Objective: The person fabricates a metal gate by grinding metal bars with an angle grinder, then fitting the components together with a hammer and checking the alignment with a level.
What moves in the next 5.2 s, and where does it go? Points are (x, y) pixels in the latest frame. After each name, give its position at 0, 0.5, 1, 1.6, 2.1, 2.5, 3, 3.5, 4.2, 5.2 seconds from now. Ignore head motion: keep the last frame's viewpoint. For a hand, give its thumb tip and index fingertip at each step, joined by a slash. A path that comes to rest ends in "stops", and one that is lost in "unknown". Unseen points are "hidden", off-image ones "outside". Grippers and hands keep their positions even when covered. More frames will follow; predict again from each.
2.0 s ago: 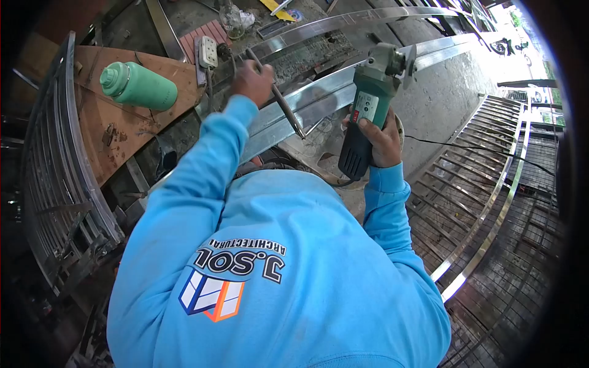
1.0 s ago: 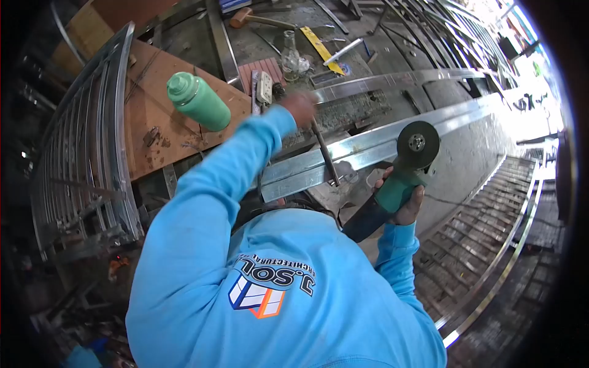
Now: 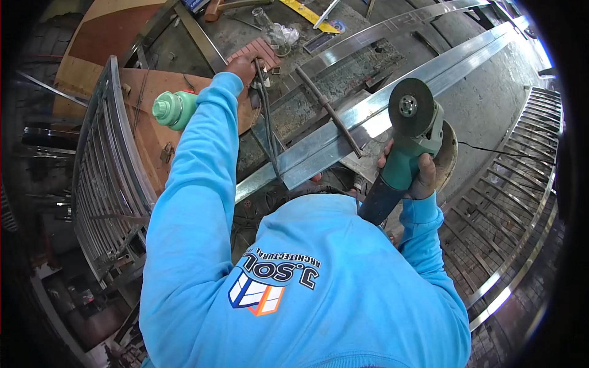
green angle grinder: (402, 160) (411, 169) (424, 171) (438, 175) (452, 192) (456, 198) (459, 200) (445, 194) (422, 189) (411, 177)
dark round metal rod: (329, 110) (329, 110) (329, 110) (330, 113) (363, 88) (342, 104) (346, 113) (342, 85) (334, 93) (338, 95)
black power plug with cord: (257, 66) (272, 60) (264, 69) (271, 78) stops
left hand: (260, 61)/(261, 60) (269, 69)/(276, 64) (264, 76)/(271, 73) (322, 83)/(296, 75) (380, 97)/(361, 82) (350, 107)/(345, 103) (335, 72)/(336, 76) (308, 19)/(315, 28) (318, 55)/(305, 50) (332, 75)/(327, 80)
right hand: (430, 157)/(398, 133) (437, 163)/(408, 143) (450, 171)/(422, 149) (455, 172)/(435, 151) (472, 191)/(451, 167) (475, 202)/(454, 172) (480, 201)/(458, 172) (461, 192)/(443, 173) (432, 183)/(419, 173) (416, 159)/(405, 157)

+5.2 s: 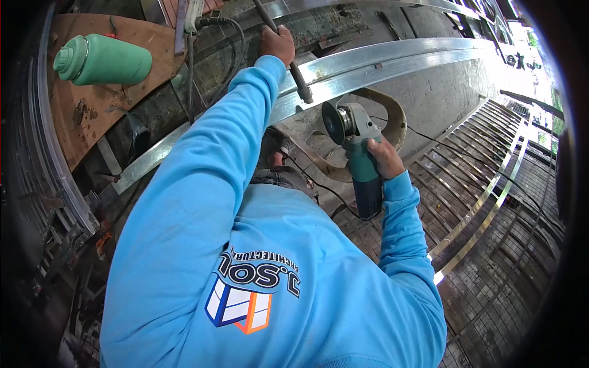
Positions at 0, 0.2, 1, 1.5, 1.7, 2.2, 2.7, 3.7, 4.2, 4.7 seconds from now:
green angle grinder: (360, 160) (358, 151) (351, 133) (351, 132) (352, 133) (352, 132) (352, 131) (355, 133) (352, 132) (350, 131)
right hand: (372, 142)/(354, 135) (367, 129)/(351, 126) (350, 108)/(343, 118) (350, 105)/(342, 114) (351, 105)/(344, 114) (350, 107)/(343, 113) (350, 106)/(343, 112) (353, 112)/(344, 116) (350, 107)/(341, 112) (348, 106)/(340, 109)

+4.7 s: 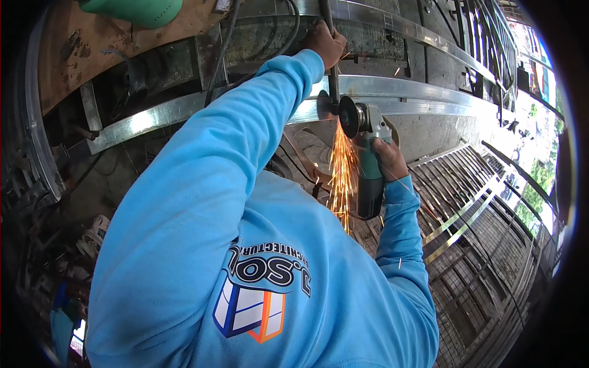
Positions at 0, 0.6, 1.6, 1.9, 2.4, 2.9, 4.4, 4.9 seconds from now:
right hand: (378, 140)/(364, 134) (378, 139)/(364, 136) (378, 139)/(364, 130) (375, 139)/(366, 130) (375, 140)/(367, 133) (379, 138)/(371, 123) (383, 150)/(372, 142) (382, 145)/(372, 135)

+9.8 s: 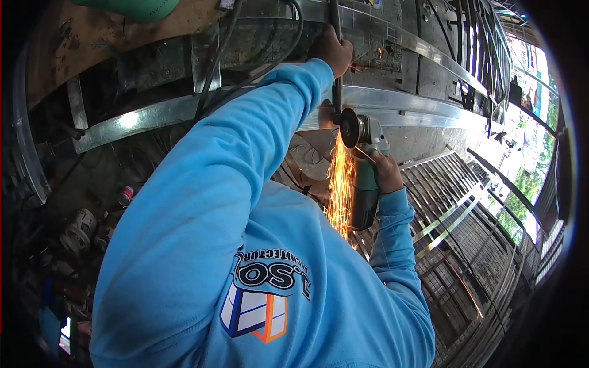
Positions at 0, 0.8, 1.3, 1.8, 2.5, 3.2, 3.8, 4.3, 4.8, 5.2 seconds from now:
green angle grinder: (365, 169) (366, 164) (379, 198) (390, 189) (390, 206) (403, 136) (413, 108) (377, 56) (364, 53) (385, 59)
dark round metal rod: (337, 59) (336, 58) (330, 55) (335, 56) (335, 56) (335, 56) (382, 59) (407, 36) (342, 33) (223, 70)
left hand: (345, 42)/(335, 37) (343, 41)/(336, 40) (342, 36)/(323, 33) (312, 18)/(307, 7) (308, 1)/outside (369, 154)/(383, 132) (365, 47)/(375, 40) (386, 76)/(360, 60) (335, 77)/(314, 58) (236, 99)/(221, 57)
right hand: (373, 152)/(363, 144) (379, 144)/(364, 141) (407, 200)/(381, 177) (420, 191)/(397, 166) (413, 212)/(395, 183) (397, 140)/(387, 130) (417, 100)/(404, 98) (376, 42)/(368, 61) (366, 38)/(358, 54) (365, 47)/(369, 64)

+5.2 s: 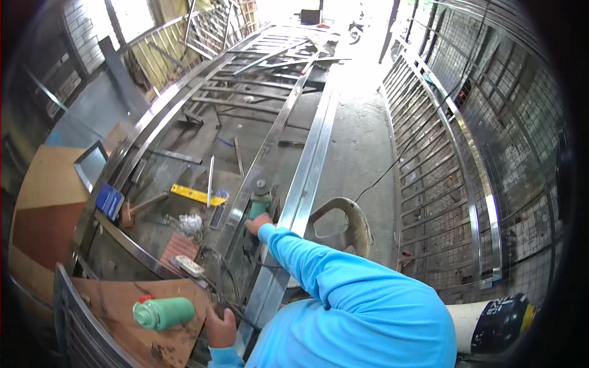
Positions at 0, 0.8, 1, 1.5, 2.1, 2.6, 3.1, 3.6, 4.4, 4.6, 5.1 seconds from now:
green angle grinder: (259, 208) (256, 223) (256, 223) (256, 223) hidden hidden hidden hidden hidden hidden hidden
dark round metal rod: (221, 308) (262, 337) outside outside hidden hidden hidden hidden hidden hidden hidden
left hand: (228, 311)/(216, 306) (293, 351)/(287, 348) outside outside unknown
right hand: (247, 222)/(263, 216) (299, 320)/(291, 312) outside/(315, 365) outside unknown

